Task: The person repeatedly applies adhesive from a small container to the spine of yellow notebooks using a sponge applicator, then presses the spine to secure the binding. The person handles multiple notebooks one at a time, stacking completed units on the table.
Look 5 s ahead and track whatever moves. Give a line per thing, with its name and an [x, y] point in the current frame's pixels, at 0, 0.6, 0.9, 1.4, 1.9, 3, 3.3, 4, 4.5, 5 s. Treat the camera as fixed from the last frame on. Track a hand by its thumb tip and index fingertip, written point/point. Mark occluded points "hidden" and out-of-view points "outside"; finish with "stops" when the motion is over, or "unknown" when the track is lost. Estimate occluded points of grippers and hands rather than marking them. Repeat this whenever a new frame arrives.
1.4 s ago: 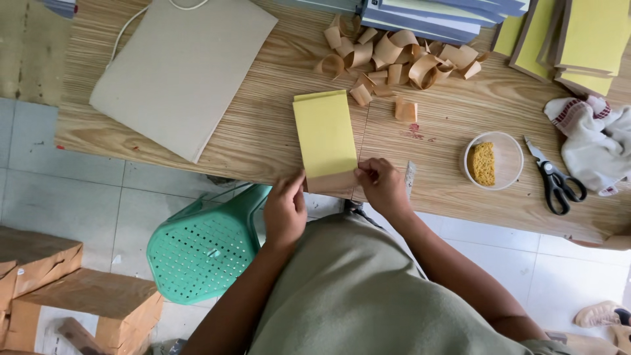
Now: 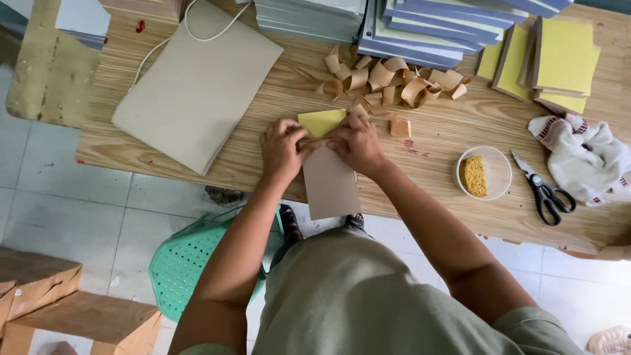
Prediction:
yellow notepad with grey back: [330, 178] [333, 177] [329, 176] [331, 176] [419, 160] [566, 53] stops
brown paper tape strip: [399, 128] [399, 128] [399, 128] [399, 128] hidden [406, 159] [449, 175] [464, 175] [505, 189] [474, 172]
left hand: [317, 146]/[309, 138] [326, 163]/[317, 141] [313, 174]/[279, 144] [358, 183]/[356, 153] [361, 172]/[357, 171] [415, 169]/[422, 157] [467, 175]/[464, 165] [482, 192]/[504, 170] [534, 193]/[531, 189] [493, 175]/[510, 150]
right hand: [327, 144]/[329, 136] [327, 163]/[330, 139] [347, 174]/[365, 145] [344, 200]/[354, 175] [447, 169]/[448, 166] [436, 162]/[438, 159] [487, 190]/[490, 184] [488, 188]/[493, 183] [552, 198]/[560, 199] [499, 188]/[513, 186]

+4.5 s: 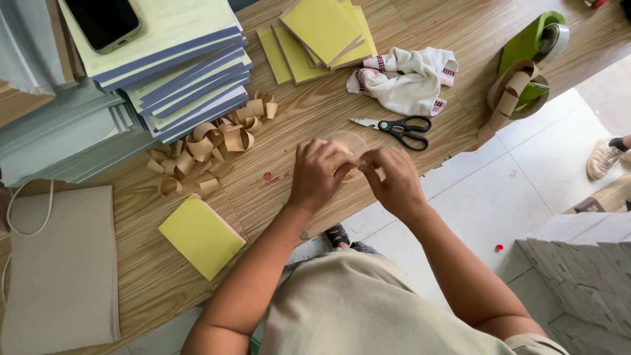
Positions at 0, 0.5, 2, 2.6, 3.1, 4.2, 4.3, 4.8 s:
yellow notepad with grey back: [201, 237] [201, 237] [201, 237] [201, 237] [201, 237] [194, 239] [195, 240] [189, 253]
brown paper tape strip: [356, 163] [337, 159] [231, 271] [225, 265] [225, 266] [227, 264] stops
left hand: [356, 165]/[353, 163] [334, 163]/[325, 138] [214, 286]/[213, 289] [207, 279]/[202, 279] [207, 279]/[203, 280] [202, 279]/[199, 278] [199, 288]/[198, 280] [218, 288]/[209, 281]
right hand: [360, 166]/[365, 163] [345, 169]/[353, 160] [245, 256]/[243, 246] [234, 250]/[235, 238] [233, 251]/[233, 239] [235, 243]/[235, 236] [239, 243]/[236, 237] [239, 246]/[238, 233]

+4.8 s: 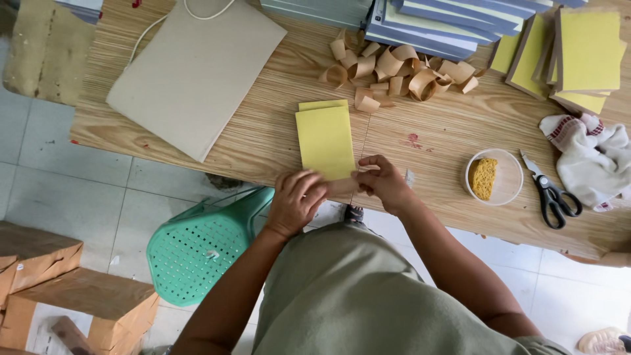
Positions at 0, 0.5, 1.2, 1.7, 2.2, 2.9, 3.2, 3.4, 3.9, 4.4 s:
yellow notepad with grey back: [326, 147] [344, 170] [331, 169] [334, 167] [333, 167] [451, 148] outside [604, 58] stops
brown paper tape strip: [339, 185] [352, 154] hidden hidden hidden hidden hidden hidden hidden hidden
brown paper tape strip: [368, 104] [368, 104] [368, 104] [368, 104] [368, 104] [398, 104] [389, 101] [384, 99] [499, 167] [493, 176]
left hand: [330, 195]/[328, 184] [338, 160]/[339, 151] [317, 137]/[302, 131] [321, 152]/[311, 127] [337, 149]/[333, 118] [418, 122]/[409, 105] [393, 130]/[396, 114] [380, 124]/[385, 124] [515, 154]/[522, 133] [500, 170]/[517, 159]
right hand: [357, 175]/[361, 163] [356, 163]/[355, 146] [338, 133]/[346, 123] [328, 154]/[334, 125] [346, 185]/[360, 160] [485, 165]/[480, 168] outside [580, 109]/[590, 75] [501, 179]/[509, 165] [502, 187]/[512, 182]

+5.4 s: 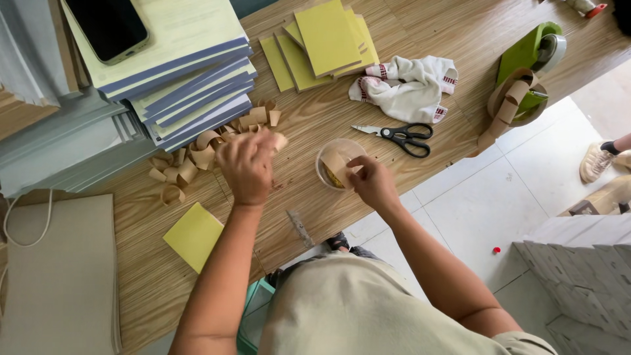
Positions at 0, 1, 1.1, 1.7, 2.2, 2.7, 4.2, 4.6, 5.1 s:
yellow notepad with grey back: [196, 238] [196, 238] [196, 238] [196, 238] [196, 238] [196, 238] [196, 238] [201, 245] [213, 252]
brown paper tape strip: [337, 166] [361, 170] [360, 160] [343, 165] [353, 186] [246, 264] [232, 271] [232, 271] [244, 276]
curled brown paper tape piece: [278, 142] [268, 154] stops
left hand: [269, 140]/[270, 137] [360, 172]/[354, 171] [360, 169]/[360, 165] [350, 196]/[341, 157] [345, 206]/[349, 173] [222, 283]/[224, 284] [208, 293]/[208, 293] [206, 272]/[193, 285] [215, 296]/[211, 295]
right hand: [353, 177]/[349, 167] [366, 175]/[363, 168] [362, 167]/[370, 155] [350, 173]/[355, 164] [366, 197]/[366, 183] [260, 255]/[256, 233] [239, 256]/[234, 236] [231, 262]/[231, 240] [250, 257]/[244, 249]

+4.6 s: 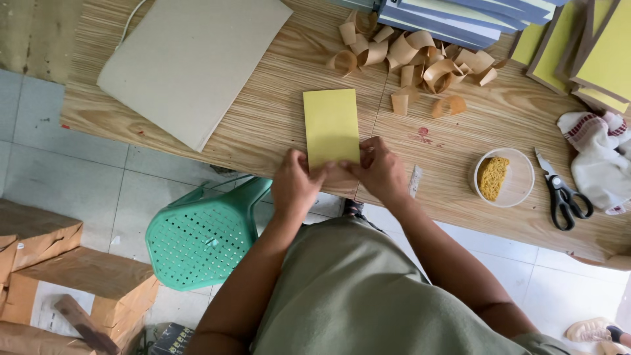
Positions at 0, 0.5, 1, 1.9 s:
yellow notepad with grey back: [331, 130] [330, 144] [329, 167] [338, 172]
brown paper tape strip: [336, 175] [338, 186] [349, 211] hidden
left hand: [332, 160]/[304, 158] [312, 182]/[308, 179] [338, 209]/[336, 205] [329, 139]/[324, 131]
right hand: [349, 168]/[362, 150] [360, 177]/[361, 167] [360, 211]/[356, 196] [342, 139]/[341, 128]

